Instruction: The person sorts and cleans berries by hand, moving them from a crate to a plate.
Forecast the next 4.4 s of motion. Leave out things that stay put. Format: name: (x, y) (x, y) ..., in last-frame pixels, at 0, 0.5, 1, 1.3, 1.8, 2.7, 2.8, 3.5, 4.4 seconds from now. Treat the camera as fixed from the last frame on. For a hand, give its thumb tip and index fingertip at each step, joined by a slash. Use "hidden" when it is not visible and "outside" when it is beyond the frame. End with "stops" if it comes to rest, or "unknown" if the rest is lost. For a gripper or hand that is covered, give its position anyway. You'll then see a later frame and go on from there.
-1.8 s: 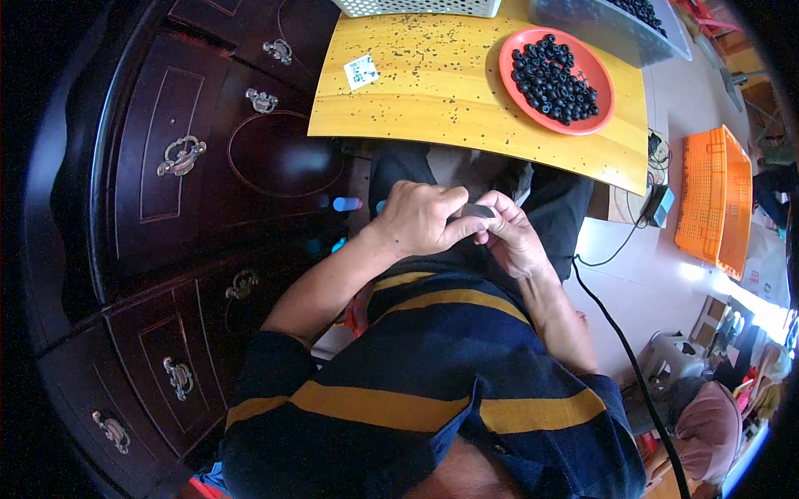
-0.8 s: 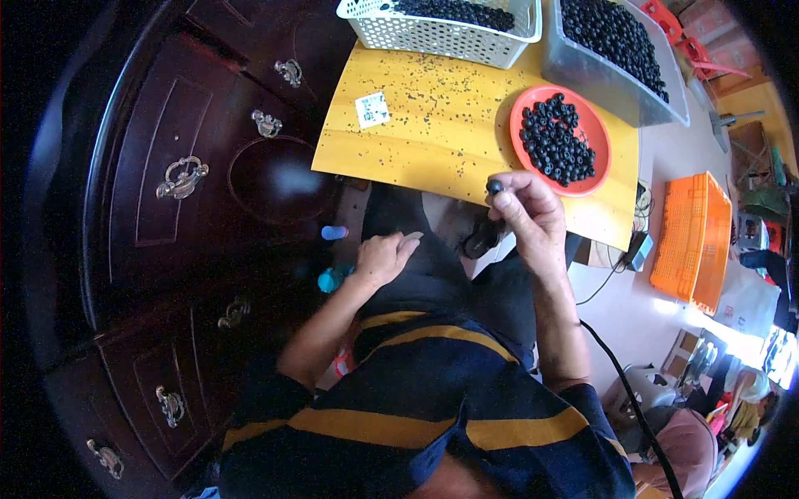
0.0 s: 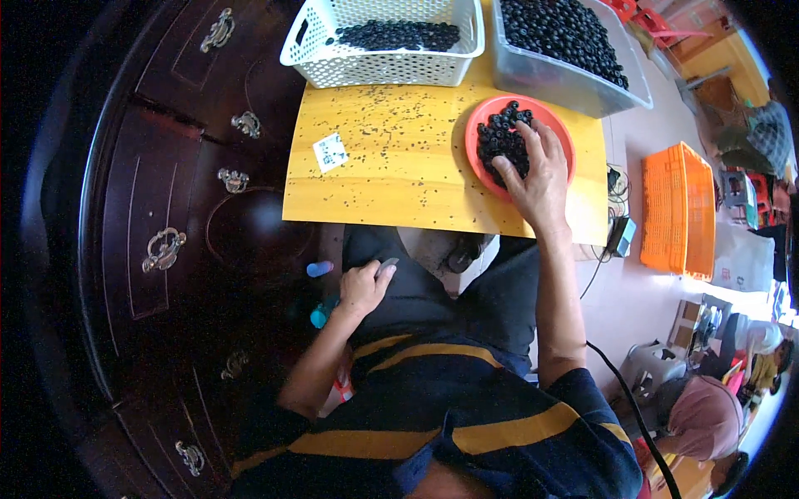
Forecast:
small knife with teal handle: (387, 264) (386, 262) (384, 261) (384, 261) (384, 259) (377, 263) (375, 264) (340, 296) (358, 282)
left hand: (393, 268)/(378, 276) (392, 266)/(377, 274) (389, 265)/(374, 274) (390, 266)/(376, 274) (388, 263)/(375, 271) (384, 269)/(368, 277) (383, 270)/(367, 278) (347, 303)/(337, 309) (364, 287)/(352, 293)
right hand: (500, 158)/(520, 124) (504, 160)/(520, 128) (491, 128)/(507, 104) (492, 125)/(509, 110) (488, 123)/(506, 116) (487, 119)/(498, 117) (486, 120)/(497, 117) (481, 118)/(498, 113) (483, 122)/(496, 119)

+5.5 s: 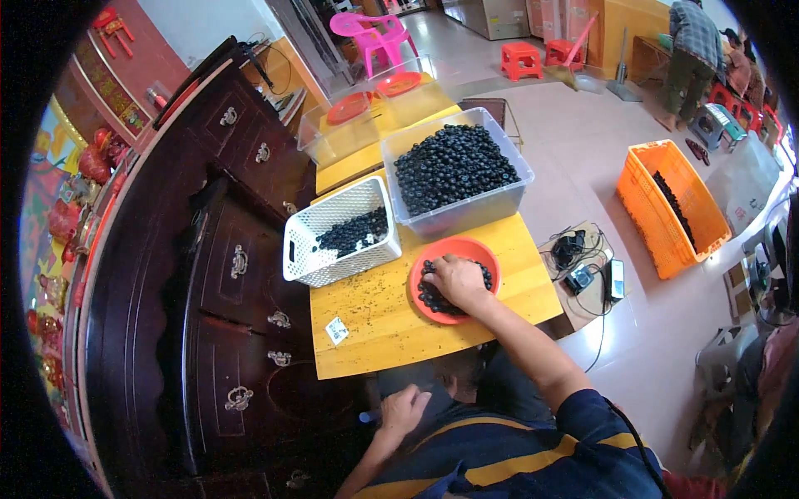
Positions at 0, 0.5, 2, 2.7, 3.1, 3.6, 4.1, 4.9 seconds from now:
small knife with teal handle: hidden (443, 385) (427, 383) (434, 396) (403, 376) (394, 381) (386, 378) (390, 385)
handful of dark berries: hidden (439, 280) (446, 297) (451, 299) hidden hidden hidden hidden
left hand: (428, 394)/(416, 399) (448, 388)/(441, 383) (431, 388)/(431, 387) (435, 399)/(439, 400) (407, 380)/(411, 383) (410, 375)/(405, 369) (402, 369)/(398, 364) (409, 377)/(406, 367)
right hand: (428, 278)/(441, 270) (436, 253)/(432, 272) (451, 276)/(439, 279) (460, 277)/(447, 285) (425, 330)/(419, 342) (407, 358)/(397, 361) (416, 358)/(410, 372) (410, 366)/(400, 376)

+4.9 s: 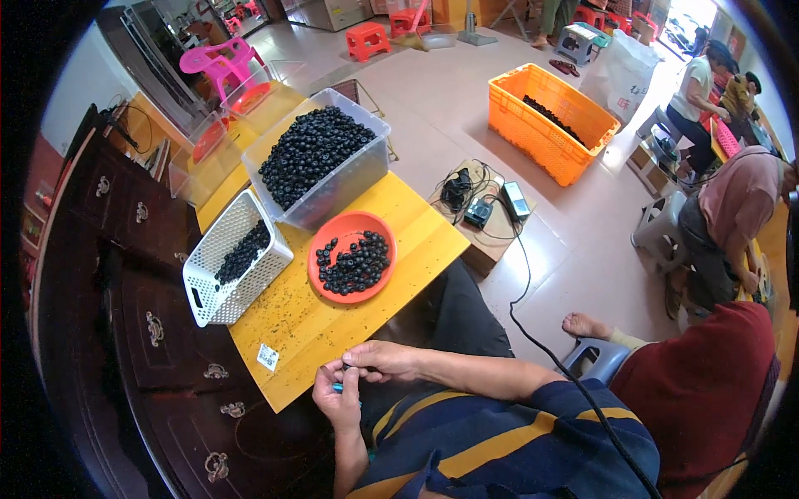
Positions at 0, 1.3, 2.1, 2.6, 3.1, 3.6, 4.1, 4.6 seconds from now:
small knife with teal handle: (338, 384) (335, 386) (328, 363) (335, 357) (342, 375) (352, 377) (355, 362) (349, 364)
dark berry: hidden (343, 365) (353, 341) (352, 351) (351, 360) (364, 348) (365, 354) (359, 359)
left hand: (351, 368)/(344, 360) (345, 367)/(340, 366) (331, 370)/(337, 369) (337, 359)/(342, 362) (352, 368)/(348, 372) (364, 364)/(355, 365) (375, 356)/(356, 365) (369, 359)/(349, 369)
right hand: (346, 356)/(343, 372) (345, 356)/(348, 368) (354, 328)/(357, 341) (351, 342)/(360, 351) (351, 356)/(359, 367) (366, 332)/(365, 348) (364, 340)/(368, 353) (359, 346)/(363, 357)

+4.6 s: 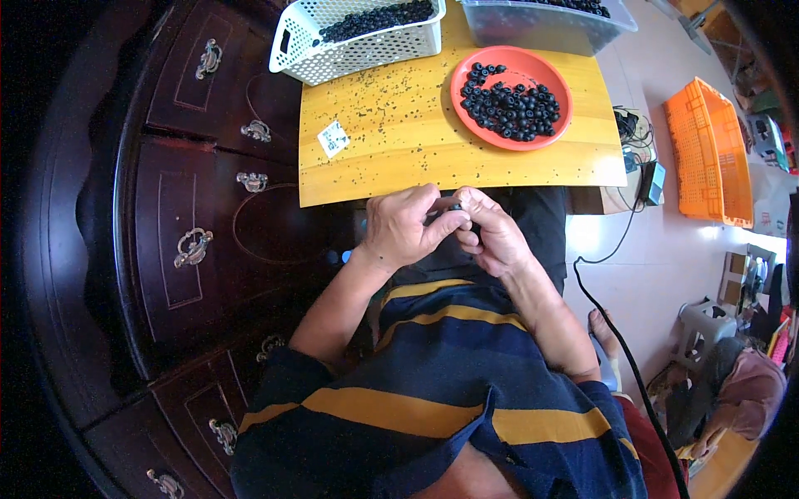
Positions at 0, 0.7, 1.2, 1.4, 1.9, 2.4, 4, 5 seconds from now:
small knife with teal handle: (439, 206) (433, 194) (358, 38) (374, 56) (450, 196) (451, 195) (412, 203) (410, 204)
handful of dark berries: (474, 230) (465, 220) (468, 205) (470, 200) (464, 214) (459, 219) hidden hidden
left hand: (469, 217)/(435, 211) (456, 200)/(437, 198) (376, 52)/(356, 35) (395, 72)/(387, 51) (452, 208)/(451, 188) (455, 205)/(454, 188) (438, 191)/(433, 181) (438, 190)/(433, 183)
right hand: (466, 193)/(460, 208) (460, 185)/(454, 196) (476, 175)/(449, 180) (487, 166)/(454, 167) (470, 174)/(446, 173) (457, 189)/(441, 182) (450, 176)/(444, 194) (449, 176)/(444, 192)

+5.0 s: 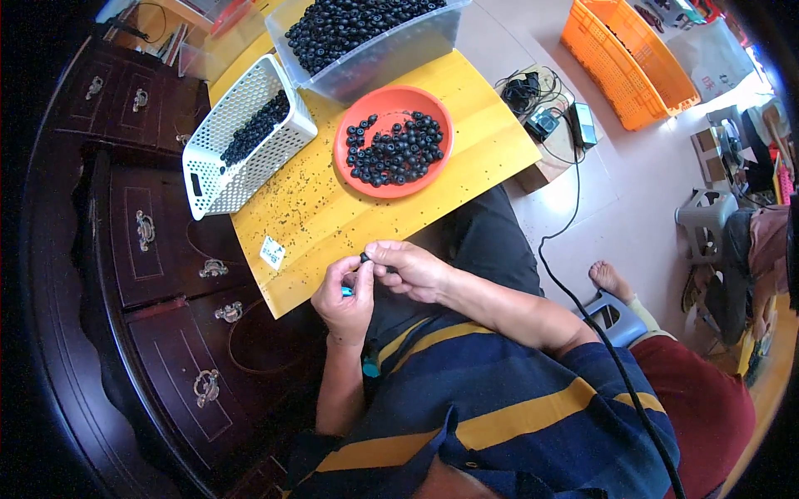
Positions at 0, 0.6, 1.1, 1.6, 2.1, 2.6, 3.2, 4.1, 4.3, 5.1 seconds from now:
small knife with teal handle: (348, 286) (344, 284) (365, 270) (366, 261) (363, 258) (368, 254) (331, 225) (381, 248) (381, 250) (359, 266)
left hand: (366, 261)/(358, 260) (365, 264)/(351, 268) (386, 261)/(366, 262) (384, 264)/(362, 266) (384, 263)/(361, 268) (382, 258)/(363, 269) (339, 228)/(325, 218) (386, 257)/(378, 239) (384, 259)/(377, 242) (381, 256)/(373, 245)
right hand: (370, 245)/(373, 260) (366, 248)/(368, 261) (383, 241)/(389, 259) (377, 242)/(386, 259) (376, 241)/(383, 257) (375, 237)/(381, 251) (382, 229)/(373, 245) (386, 222)/(360, 229) (385, 226)/(361, 230) (388, 236)/(389, 245)

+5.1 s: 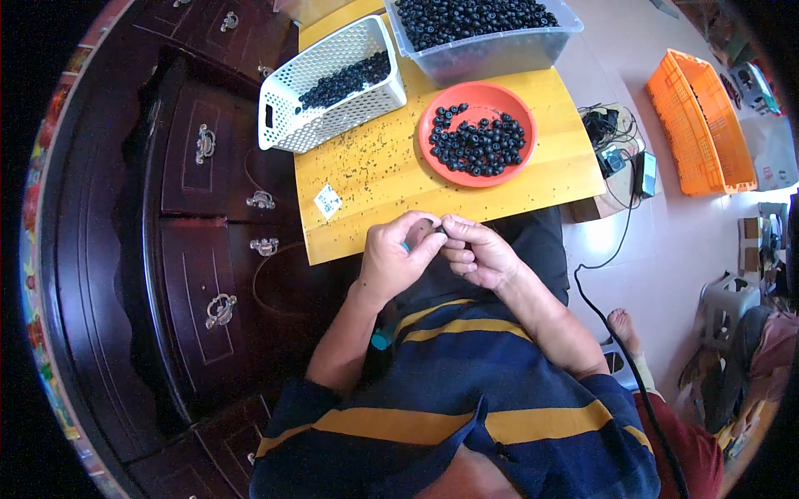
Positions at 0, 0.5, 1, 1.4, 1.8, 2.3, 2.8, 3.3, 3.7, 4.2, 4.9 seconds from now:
small knife with teal handle: (415, 240) (427, 222) (432, 225) (434, 227) (432, 220) (429, 204) (421, 193) (450, 242) (445, 244) (409, 237) (412, 240)
dark berry: hidden hidden hidden hidden hidden hidden (449, 239) (443, 235) (439, 231) (432, 227) (441, 221)
left hand: (438, 237)/(434, 224) (450, 234)/(427, 223) (456, 236)/(425, 228) (451, 235)/(422, 231) (450, 229)/(422, 224) (436, 214)/(424, 202) (431, 206)/(423, 188) (456, 249)/(452, 230) (448, 249)/(446, 234) (436, 234)/(430, 224) (443, 228)/(438, 215)
right hand: (450, 220)/(448, 229) (456, 210)/(448, 224) (452, 213)/(446, 220) (447, 213)/(447, 222) (446, 209)/(446, 218) (445, 209)/(439, 218) (464, 198)/(436, 203) (459, 202)/(433, 204) (453, 207)/(431, 203) (443, 219)/(438, 230) (453, 207)/(444, 224)

